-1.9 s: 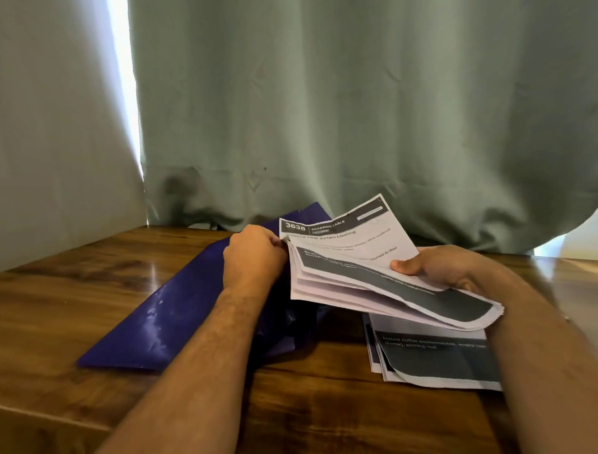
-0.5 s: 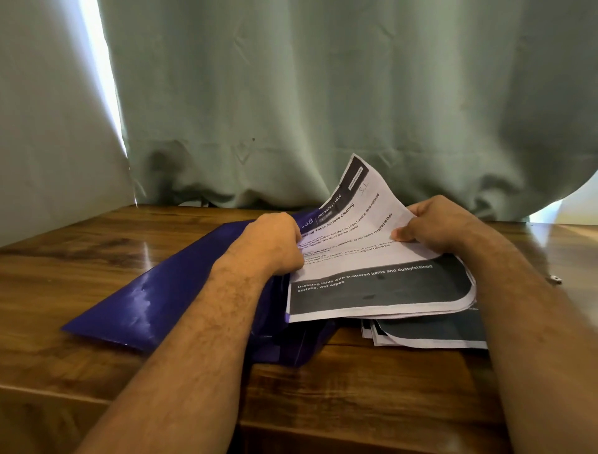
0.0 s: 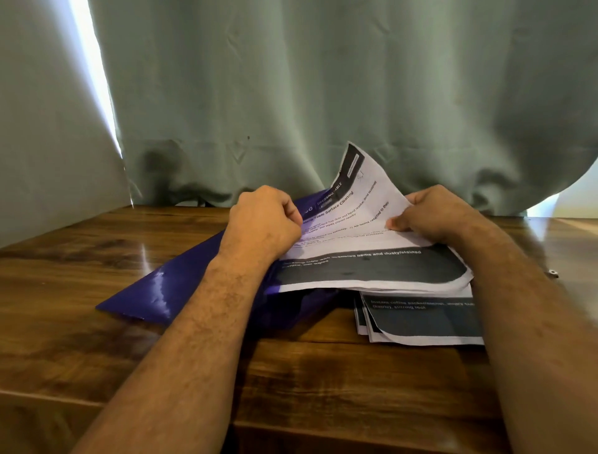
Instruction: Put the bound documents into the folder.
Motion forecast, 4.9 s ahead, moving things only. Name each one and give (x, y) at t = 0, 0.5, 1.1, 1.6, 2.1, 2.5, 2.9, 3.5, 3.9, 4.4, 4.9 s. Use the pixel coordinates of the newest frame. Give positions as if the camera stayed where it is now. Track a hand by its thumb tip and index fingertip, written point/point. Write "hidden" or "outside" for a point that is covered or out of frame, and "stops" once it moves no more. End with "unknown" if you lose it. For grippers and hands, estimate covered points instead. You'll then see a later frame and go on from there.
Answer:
purple plastic folder: (206, 273) (207, 284) (227, 278) (232, 276) (208, 284) (206, 275) stops
stapled document numbered 3638: (355, 239) (315, 239) (237, 277) (221, 280) hidden hidden hidden hidden hidden hidden hidden
stapled document numbered 2437: (420, 304) (420, 304) (420, 304) (420, 304) (420, 304) (420, 304) (420, 304) (455, 264) (461, 262) (456, 261) (468, 252)
left hand: (285, 225)/(301, 228) (287, 225)/(290, 222) (301, 220)/(302, 219) (300, 221)/(303, 218) (294, 243)/(294, 237) (289, 202)/(305, 190) (345, 212)/(349, 212) (346, 222)/(332, 207) (362, 209)/(360, 211) (348, 204)/(347, 209) (340, 196)/(346, 202)
right hand: (390, 225)/(388, 220) (349, 240)/(334, 230) (321, 254)/(310, 253) (313, 254)/(299, 253) (396, 224)/(388, 216) (458, 245)/(452, 243) (435, 260)/(431, 255) (437, 259)/(427, 256) (438, 260)/(428, 257) (463, 232)/(473, 203) (456, 228)/(453, 217)

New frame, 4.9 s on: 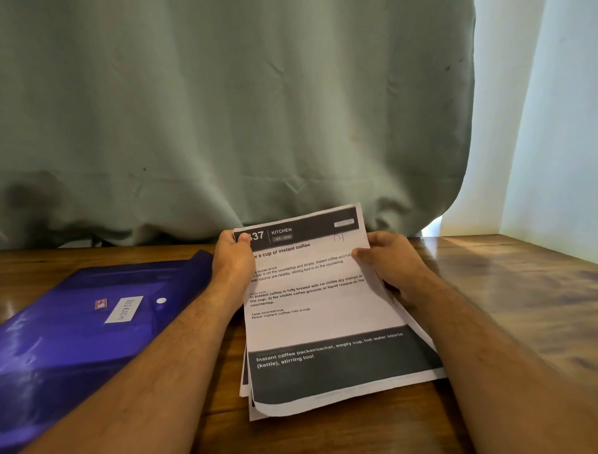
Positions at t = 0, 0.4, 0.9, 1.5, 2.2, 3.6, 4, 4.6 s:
purple plastic folder: (84, 335) (84, 335) (84, 335) (84, 335) (70, 342) hidden (54, 358) (48, 352)
stapled document numbered 2437: (320, 300) (317, 286) (308, 268) (304, 256) (262, 253) (189, 262) (215, 255) (230, 305)
left hand: (241, 231)/(248, 237) (258, 233)/(261, 239) (264, 242)/(266, 243) (274, 261)/(271, 236) (168, 279)/(154, 290) unknown
right hand: (353, 256)/(351, 245) (354, 257)/(348, 253) (348, 246)/(340, 243) (342, 248)/(338, 238) (314, 256)/(312, 245) (249, 262)/(258, 262) (266, 257)/(278, 263) (290, 297)/(285, 293)

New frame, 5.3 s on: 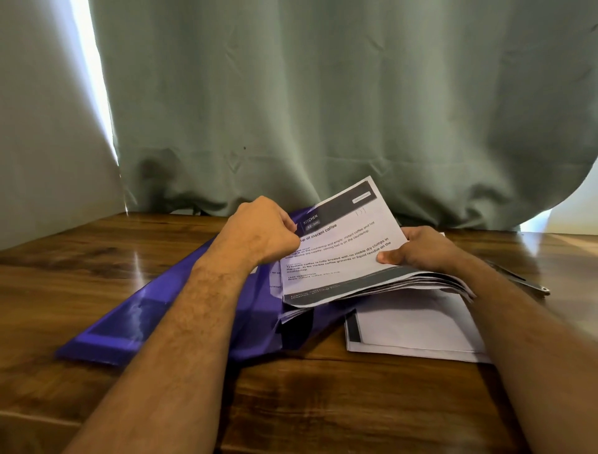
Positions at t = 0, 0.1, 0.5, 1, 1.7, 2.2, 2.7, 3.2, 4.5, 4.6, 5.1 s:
purple plastic folder: (182, 298) (184, 296) (190, 290) (197, 286) (201, 286) (202, 286) (213, 286) (223, 284) (237, 287) (238, 287) (234, 290)
stapled document numbered 2437: (341, 255) (342, 250) (344, 242) (344, 240) (340, 243) (342, 239) (338, 242) (333, 256) (245, 288) (245, 288) hidden
left hand: (281, 238)/(302, 235) (279, 233)/(301, 232) (277, 223)/(293, 226) (278, 211)/(301, 211) (287, 206)/(304, 202) (290, 205)/(307, 201) (302, 222)/(321, 219) (313, 230)/(329, 226) (323, 228)/(328, 219) (329, 233)/(330, 227) (328, 249)/(336, 249)
right hand: (375, 256)/(374, 243) (373, 258)/(372, 246) (390, 268)/(376, 248) (386, 259)/(381, 239) (388, 261)/(374, 247) (388, 251)/(376, 240) (381, 232)/(373, 229) (355, 255)/(347, 245) (340, 262)/(334, 275) (345, 255)/(341, 270) (391, 231)/(388, 240)

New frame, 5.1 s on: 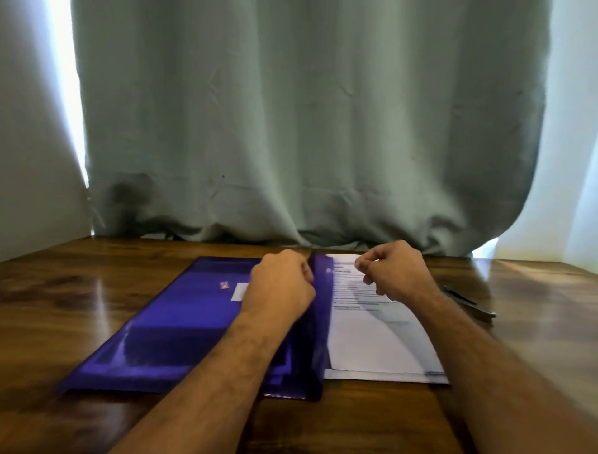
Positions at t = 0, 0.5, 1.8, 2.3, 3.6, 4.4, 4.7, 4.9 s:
purple plastic folder: (210, 318) (212, 315) (212, 315) (212, 315) (212, 315) (200, 319) (195, 321) (191, 317)
stapled white document with scribbles: (374, 314) (374, 314) (381, 302) (382, 291) (337, 205) (317, 245) (329, 245) (342, 260)
left hand: (303, 277)/(311, 277) (333, 274)/(347, 268) (318, 271)/(321, 274) (332, 247)/(337, 251) (287, 259)/(282, 257) unknown
right hand: (361, 260)/(359, 267) (430, 283)/(425, 285) (426, 285)/(421, 277) (429, 269)/(418, 259) (368, 231)/(364, 221) (346, 267)/(348, 260) (359, 267)/(359, 261) (378, 276)/(374, 274)

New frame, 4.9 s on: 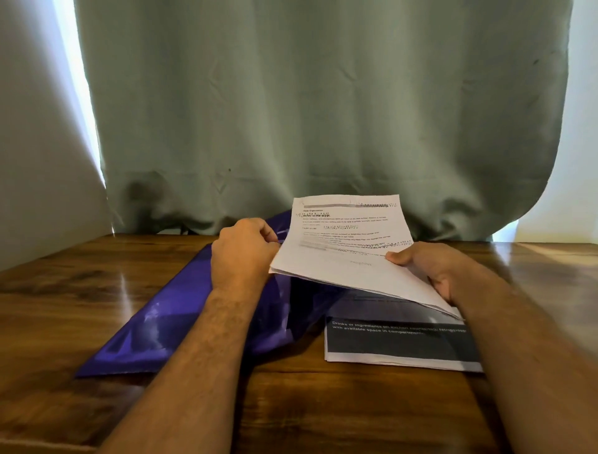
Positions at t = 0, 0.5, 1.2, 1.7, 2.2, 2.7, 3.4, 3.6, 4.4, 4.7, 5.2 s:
purple plastic folder: (199, 307) (198, 306) (209, 295) (217, 295) (222, 295) (228, 301) (239, 299) (241, 300) (246, 303) stops
stapled white document with scribbles: (348, 248) (349, 280) (355, 266) (359, 271) (346, 274) (332, 281) (323, 304) (319, 308) hidden hidden hidden
left hand: (267, 238)/(273, 239) (280, 255)/(290, 254) (285, 248)/(291, 241) (302, 262)/(315, 264) (305, 252)/(315, 257) (309, 253)/(315, 254) (321, 252)/(327, 256) (323, 258)/(329, 261) (329, 259)/(335, 263) stops
right hand: (384, 263)/(381, 261) (384, 284)/(373, 276) (390, 283)/(372, 271) (401, 285)/(389, 265) (376, 272)/(361, 265) (335, 276)/(333, 263) (332, 278)/(315, 267) (332, 273)/(314, 272) (333, 294)/(310, 286) (327, 293)/(305, 288) (326, 291)/(306, 287)

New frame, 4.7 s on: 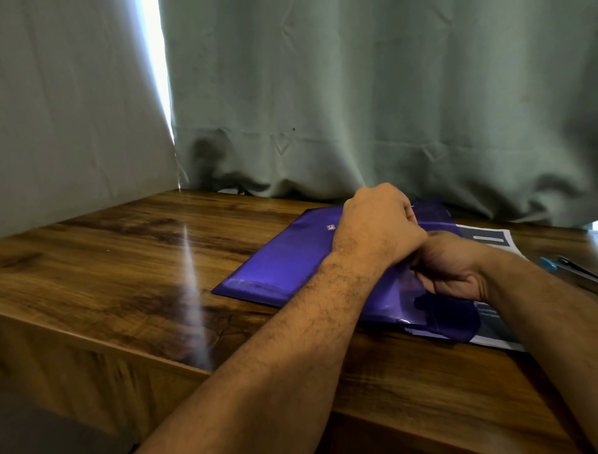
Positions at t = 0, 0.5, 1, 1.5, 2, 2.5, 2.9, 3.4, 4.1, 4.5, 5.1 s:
purple plastic folder: (318, 260) (318, 261) (320, 261) (326, 264) (292, 260) (289, 262) (288, 257) stops
stapled document numbered 2541: (489, 311) (489, 311) (489, 311) (489, 311) (489, 311) (489, 311) (495, 277) (503, 277) (494, 283) (519, 264) (547, 231)
left hand: (408, 224)/(415, 232) (408, 225)/(416, 233) (407, 227)/(412, 235) (444, 239)/(423, 242) (439, 222)/(370, 230) (410, 228)/(367, 181) (393, 250)/(400, 243) (404, 213)/(409, 208) (415, 218)/(407, 223) (406, 193)/(410, 203) (407, 179)/(415, 184)
right hand: (399, 262)/(375, 254) (398, 260)/(375, 254) (408, 261)/(390, 263) (452, 228)/(443, 223) (512, 256)/(536, 255) (504, 270)/(532, 265) (509, 267)/(529, 264) (500, 266)/(520, 271) (497, 261)/(511, 260) (519, 228)/(518, 233) (541, 228)/(527, 222)

